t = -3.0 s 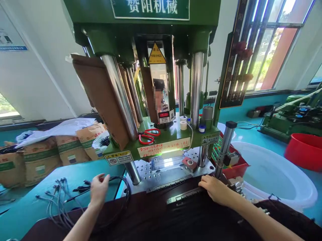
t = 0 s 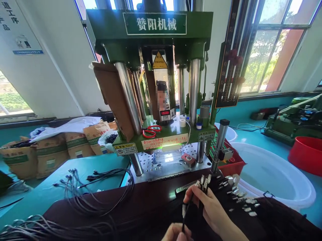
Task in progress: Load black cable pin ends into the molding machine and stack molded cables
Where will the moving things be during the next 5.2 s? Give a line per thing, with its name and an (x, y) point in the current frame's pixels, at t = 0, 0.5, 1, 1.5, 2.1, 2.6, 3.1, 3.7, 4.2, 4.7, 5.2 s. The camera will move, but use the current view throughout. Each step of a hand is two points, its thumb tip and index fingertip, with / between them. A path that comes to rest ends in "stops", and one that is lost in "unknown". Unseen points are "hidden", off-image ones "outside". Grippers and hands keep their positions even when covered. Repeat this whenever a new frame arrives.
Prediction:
bunch of black cables with metal pin ends: (197, 197) (188, 210) (186, 220) (191, 221) (185, 214) (163, 205) (165, 207) (187, 214) (176, 206) (183, 211) (173, 206)
slotted metal fixture bar: (169, 175) (169, 175) (169, 175) (169, 175) (169, 175) (169, 175) (176, 182) (188, 192) (191, 192) (190, 193) (188, 193)
right hand: (193, 185)/(188, 195) (182, 205)/(176, 194) (175, 198)/(171, 203) (170, 204)/(174, 214) (170, 200)/(165, 201) (182, 175)/(175, 173) unknown

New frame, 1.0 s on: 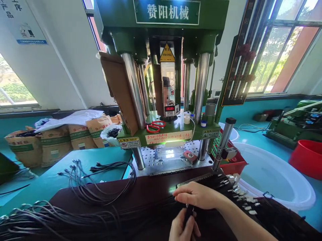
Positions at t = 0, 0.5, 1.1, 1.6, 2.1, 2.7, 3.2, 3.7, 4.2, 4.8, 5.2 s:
bunch of black cables with metal pin ends: (188, 214) (192, 215) (186, 208) (164, 199) (166, 200) (188, 209) (177, 201) (184, 206) (175, 200) (182, 203) (184, 202)
slotted metal fixture bar: (171, 171) (171, 171) (171, 171) (171, 171) (178, 178) (189, 188) (192, 188) (190, 189) stops
right hand: (178, 193)/(172, 197) (172, 197)/(175, 208) (172, 194)/(167, 195) (183, 171)/(177, 169) unknown

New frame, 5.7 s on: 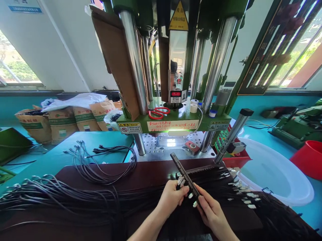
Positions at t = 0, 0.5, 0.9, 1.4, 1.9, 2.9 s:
bunch of black cables with metal pin ends: (184, 189) (183, 187) (182, 187) (180, 186) (179, 185) (175, 189)

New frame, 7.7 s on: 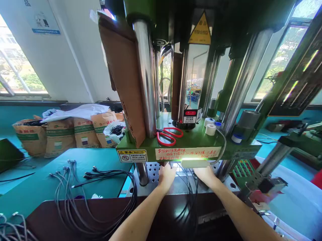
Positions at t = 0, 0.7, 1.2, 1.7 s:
bunch of black cables with metal pin ends: (191, 194) (189, 190) (189, 187) (187, 190)
left hand: (175, 167)/(174, 166) (179, 163)/(177, 164) (175, 163)/(178, 164) (183, 164)/(184, 161)
right hand: (194, 164)/(190, 162) (189, 161)/(185, 161) (190, 161)/(187, 164) (184, 161)/(180, 163)

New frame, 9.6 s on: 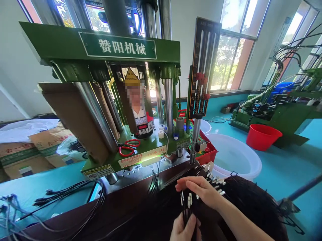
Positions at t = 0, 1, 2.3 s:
slotted metal fixture bar: (174, 179) (176, 177) (183, 186)
bunch of black cables with metal pin ends: (186, 209) (169, 206) (184, 206)
right hand: (186, 180)/(177, 182) (188, 170)/(184, 171) (192, 196)/(186, 188)

